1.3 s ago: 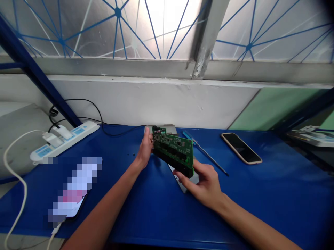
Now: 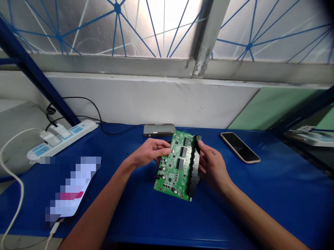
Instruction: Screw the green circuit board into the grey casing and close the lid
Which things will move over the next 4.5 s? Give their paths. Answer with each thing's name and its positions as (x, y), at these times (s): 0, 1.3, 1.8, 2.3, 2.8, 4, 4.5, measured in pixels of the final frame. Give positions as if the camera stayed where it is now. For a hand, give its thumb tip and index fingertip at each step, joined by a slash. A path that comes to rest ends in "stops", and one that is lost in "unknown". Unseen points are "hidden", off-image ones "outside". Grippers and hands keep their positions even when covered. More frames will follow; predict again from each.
green circuit board: (177, 165) (176, 158) (180, 163) (179, 164) (172, 156) (170, 139) (171, 145)
left hand: (171, 150)/(172, 153) (167, 142)/(167, 142) (171, 143)/(165, 148) (167, 138)/(164, 148) (161, 133)/(154, 143) (152, 124)/(160, 137) (157, 130)/(162, 140)
right hand: (197, 140)/(203, 157) (181, 152)/(180, 151) (175, 161)/(171, 161) (174, 165)/(171, 162) (182, 155)/(178, 152) (186, 151)/(184, 144) (188, 154)/(185, 145)

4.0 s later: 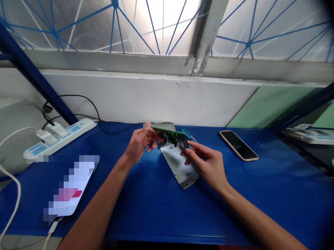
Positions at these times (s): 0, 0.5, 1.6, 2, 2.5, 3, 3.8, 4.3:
green circuit board: (170, 137) (171, 143) (165, 154) (166, 155) (166, 156) (168, 157) (172, 151) (177, 140)
left hand: (151, 122)/(160, 135) (157, 128)/(162, 138) (166, 141)/(169, 145) (167, 145)/(171, 146) (169, 145)/(175, 146) (170, 145)/(176, 145) (164, 133)/(166, 132) (162, 130)/(163, 141)
right hand: (186, 149)/(183, 142) (188, 152)/(184, 143) (186, 160)/(180, 152) (184, 164)/(179, 151) (189, 161)/(197, 145) (189, 156)/(199, 133) (180, 152)/(179, 158) (183, 153)/(178, 148)

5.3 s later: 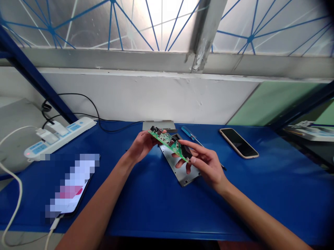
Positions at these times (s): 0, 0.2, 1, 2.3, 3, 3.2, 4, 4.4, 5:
green circuit board: (171, 144) (175, 145) (178, 148) (184, 157) (183, 159) (182, 160) (178, 142) (178, 141) (175, 142)
left hand: (156, 129)/(162, 134) (155, 130)/(162, 134) (163, 135)/(166, 140) (151, 121)/(164, 131) (161, 137)/(167, 136) (162, 141)/(166, 139) (169, 134)/(167, 132) (168, 131)/(166, 133) (169, 135)/(169, 139)
right hand: (188, 158)/(178, 141) (192, 155)/(180, 140) (195, 144)/(184, 139) (197, 152)/(178, 142) (195, 152)/(180, 137) (189, 151)/(182, 138) (198, 139)/(190, 143) (178, 154)/(180, 160) (182, 156)/(181, 151)

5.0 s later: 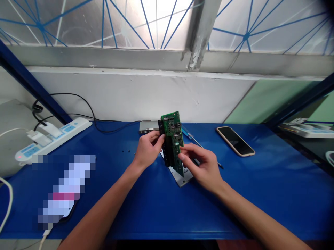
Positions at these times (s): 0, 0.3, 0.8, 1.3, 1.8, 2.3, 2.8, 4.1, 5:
green circuit board: (172, 142) (172, 143) (176, 143) (177, 155) (181, 156) (180, 157) (174, 144) (179, 151) (175, 146)
left hand: (166, 135)/(166, 139) (167, 136)/(166, 142) (167, 136)/(163, 143) (168, 137)/(165, 147) (171, 140)/(169, 149) (171, 141)/(168, 149) (160, 133)/(158, 139) (165, 133)/(162, 144) (158, 133)/(163, 134)
right hand: (179, 156)/(178, 151) (178, 158)/(177, 151) (185, 147)/(184, 152) (176, 150)/(178, 160) (174, 154)/(173, 163) (173, 155)/(176, 165) (184, 144)/(184, 150) (185, 141)/(195, 160) (190, 140)/(187, 141)

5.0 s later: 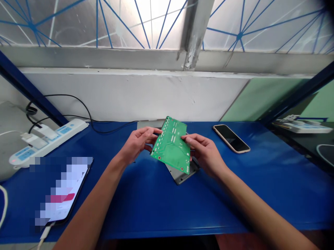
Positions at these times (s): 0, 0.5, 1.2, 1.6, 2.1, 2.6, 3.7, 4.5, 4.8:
green circuit board: (172, 144) (171, 147) (173, 151) (171, 151) (169, 130) (172, 127) (172, 139) (183, 135) (185, 144)
left hand: (155, 132)/(160, 133) (170, 149)/(171, 136) (173, 148)/(174, 134) (167, 144)/(168, 135) (161, 136)/(161, 131) (169, 140)/(167, 141) (166, 139)/(165, 135) (168, 145)/(169, 132) (151, 126)/(166, 135)
right hand: (186, 139)/(183, 140) (176, 145)/(177, 137) (176, 145)/(173, 141) (178, 144)/(174, 140) (186, 136)/(175, 136) (178, 146)/(176, 148) (180, 145)/(177, 145) (188, 137)/(179, 147) (193, 140)/(191, 145)

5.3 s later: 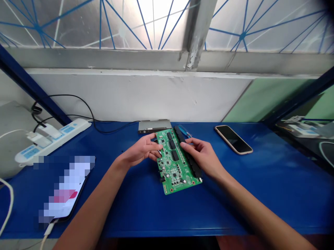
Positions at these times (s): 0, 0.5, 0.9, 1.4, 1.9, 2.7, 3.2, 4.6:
green circuit board: (176, 160) (169, 158) (168, 162) (170, 163) (173, 161) stops
left hand: (165, 147)/(166, 139) (159, 148)/(155, 135) (160, 152)/(156, 142) (161, 151)/(156, 142) (159, 147)/(155, 142) (155, 143)/(156, 143) (154, 138)/(155, 139) (155, 142)/(157, 140)
right hand: (180, 143)/(182, 149) (172, 148)/(171, 140) (172, 151)/(170, 147) (176, 152)/(175, 149) (177, 150)/(176, 146) (179, 153)/(182, 156) (180, 146)/(185, 143) (183, 155)/(182, 150)

